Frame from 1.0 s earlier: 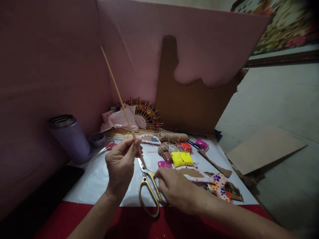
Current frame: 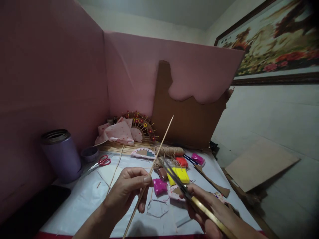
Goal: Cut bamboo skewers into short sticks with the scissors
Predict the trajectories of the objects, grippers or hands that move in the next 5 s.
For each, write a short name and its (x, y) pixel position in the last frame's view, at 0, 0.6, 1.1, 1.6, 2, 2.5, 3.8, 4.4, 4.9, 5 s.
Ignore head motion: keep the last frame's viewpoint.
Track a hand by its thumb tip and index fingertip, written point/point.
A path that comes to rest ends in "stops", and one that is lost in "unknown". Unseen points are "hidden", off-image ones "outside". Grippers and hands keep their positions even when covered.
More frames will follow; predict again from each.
gold-handled scissors: (192, 198) (185, 200) (185, 203) (183, 204) (181, 205) hidden (181, 207) (179, 208) (182, 208) (181, 206)
long bamboo skewer: (149, 175) (157, 181) (159, 181) (159, 181) (159, 181) (157, 180) (160, 176) (160, 173) (159, 179) (159, 175)
left hand: (151, 177)/(151, 186) (157, 186)/(156, 195) (156, 187)/(156, 200) (156, 186)/(156, 198) (157, 188)/(157, 197) (157, 184)/(155, 195) (158, 180)/(154, 196) (152, 182)/(152, 191) (158, 183)/(150, 192) (157, 179)/(151, 190)
right hand: (190, 221)/(178, 196) (187, 229)/(174, 196) (188, 231)/(182, 214) unknown

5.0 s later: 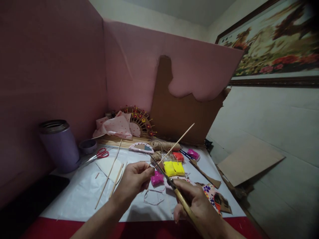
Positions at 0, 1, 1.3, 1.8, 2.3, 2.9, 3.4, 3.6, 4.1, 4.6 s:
gold-handled scissors: (177, 193) (180, 195) (178, 196) (178, 195) (180, 195) (179, 196) (170, 200) (155, 201) (154, 203) (154, 203)
long bamboo skewer: (157, 165) (159, 164) (154, 168) (157, 164) (155, 166) (154, 166) (140, 153) (145, 155) (155, 160) (162, 171)
left hand: (155, 169)/(149, 179) (155, 170)/(152, 180) (154, 171)/(146, 181) (153, 170)/(152, 177) (156, 172)/(148, 179) (154, 174)/(146, 178) (142, 155)/(139, 164) (146, 157)/(141, 167) (150, 168)/(150, 175) (154, 176)/(154, 177)
right hand: (168, 210)/(170, 198) (171, 211)/(172, 202) (168, 217)/(170, 200) (168, 210)/(172, 201) (171, 213)/(173, 202) (169, 217)/(175, 205) (173, 210)/(172, 202) (167, 211)/(161, 206) (158, 184)/(156, 183) (165, 172)/(160, 165)

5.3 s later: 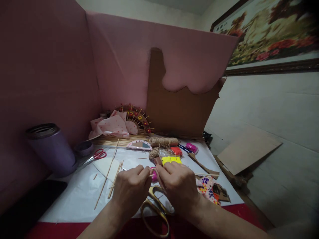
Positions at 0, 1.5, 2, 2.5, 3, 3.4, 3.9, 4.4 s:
long bamboo skewer: (156, 169) (151, 198) (150, 203) (150, 206) (162, 160) (161, 161) (161, 164) (161, 164)
short bamboo stick: hidden (139, 185) (141, 201) (142, 203) hidden hidden hidden hidden
left hand: (148, 172)/(147, 178) (143, 158)/(143, 166) (146, 164)/(148, 168) (146, 163)/(149, 169) (123, 160)/(123, 162) (126, 161)/(122, 161) (129, 162)/(125, 161) (151, 167)/(152, 166)
right hand: (158, 169)/(159, 172) (150, 178)/(150, 182) (147, 192)/(140, 192) (149, 196)/(143, 201) (158, 163)/(160, 173) (157, 164)/(159, 172) (157, 169)/(159, 176) (156, 173)/(156, 181)

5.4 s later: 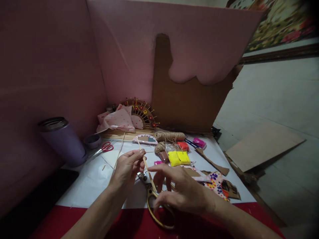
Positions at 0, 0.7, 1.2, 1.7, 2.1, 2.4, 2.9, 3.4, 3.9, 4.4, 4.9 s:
gold-handled scissors: (152, 193) (152, 193) (152, 193) (152, 193) (152, 193) (152, 193) (152, 193) (155, 196) (189, 194) (212, 190) (202, 191)
long bamboo skewer: (146, 164) (144, 160) (149, 156) (146, 160) (147, 161) (144, 159) (145, 158) (151, 164) (146, 160) (155, 179) (157, 183)
left hand: (147, 151)/(145, 155) (145, 149)/(143, 154) (152, 152)/(151, 157) (149, 149)/(146, 155) (149, 151)/(148, 156) (145, 149)/(144, 154) (147, 148)/(146, 154) (154, 155)/(153, 162) (149, 151)/(148, 158) (161, 166)/(160, 176) (164, 174)/(162, 183)
right hand: (151, 201)/(148, 174) (154, 177)/(154, 188) (153, 185)/(153, 194) (152, 179)/(154, 187) (151, 192)/(157, 186) (152, 186)/(156, 188) (161, 170)/(159, 174) (168, 208)/(158, 194) (197, 201)/(188, 188) (206, 204)/(198, 182) (203, 208)/(195, 194)

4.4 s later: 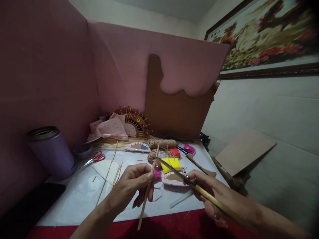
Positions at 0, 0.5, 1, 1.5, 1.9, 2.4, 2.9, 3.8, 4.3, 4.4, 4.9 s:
gold-handled scissors: (197, 189) (190, 192) (188, 192) (186, 191) (186, 191) (185, 192) (185, 191) (180, 193) (181, 194) (180, 195) (182, 199)
long bamboo skewer: (149, 185) (151, 189) (152, 191) (152, 189) (151, 189) (151, 189) (152, 183) (148, 175) (150, 173) (149, 173) (149, 178)
left hand: (154, 172)/(153, 182) (157, 179)/(155, 189) (158, 183)/(156, 192) (158, 182)/(157, 190) (158, 182)/(157, 190) (158, 182)/(156, 190) (158, 176)/(157, 185) (154, 170)/(148, 182) (153, 174)/(154, 179) (151, 175)/(152, 183) (156, 176)/(148, 184)
right hand: (195, 204)/(188, 186) (193, 209)/(186, 197) (186, 211)/(184, 198) (184, 211)/(182, 195) (184, 216)/(183, 197) (187, 215)/(179, 195) (178, 207)/(181, 198) (172, 208)/(174, 196) (175, 208)/(177, 200) (174, 211)/(177, 202) (175, 216)/(177, 202)

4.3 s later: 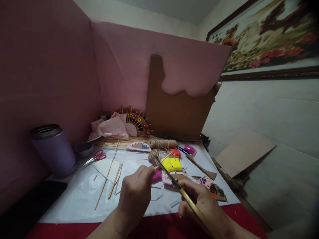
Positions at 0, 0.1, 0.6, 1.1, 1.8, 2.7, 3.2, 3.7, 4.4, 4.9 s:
gold-handled scissors: (182, 193) (181, 194) (184, 199) (180, 196) (181, 196) (185, 201) (184, 198) (184, 199) (150, 206) (154, 206)
long bamboo skewer: (151, 172) (151, 172) (151, 176) (150, 170) (151, 170) (151, 173) (151, 171) (150, 173) (132, 157) (148, 167)
left hand: (154, 173)/(155, 178) (152, 174)/(153, 181) (158, 174)/(149, 182) (153, 171)/(148, 183) (153, 170)/(150, 180) (155, 170)/(149, 181) (153, 172)/(153, 177) (154, 171)/(146, 178) (137, 154)/(136, 161) (151, 169)/(150, 178)
right hand: (176, 206)/(178, 199) (175, 209)/(178, 201) (176, 215)/(178, 201) (173, 216)/(177, 205) (176, 212)/(178, 203) (178, 218)/(184, 209) (175, 213)/(180, 207) (173, 217)/(176, 201) (160, 214)/(155, 207) (159, 188)/(157, 189)

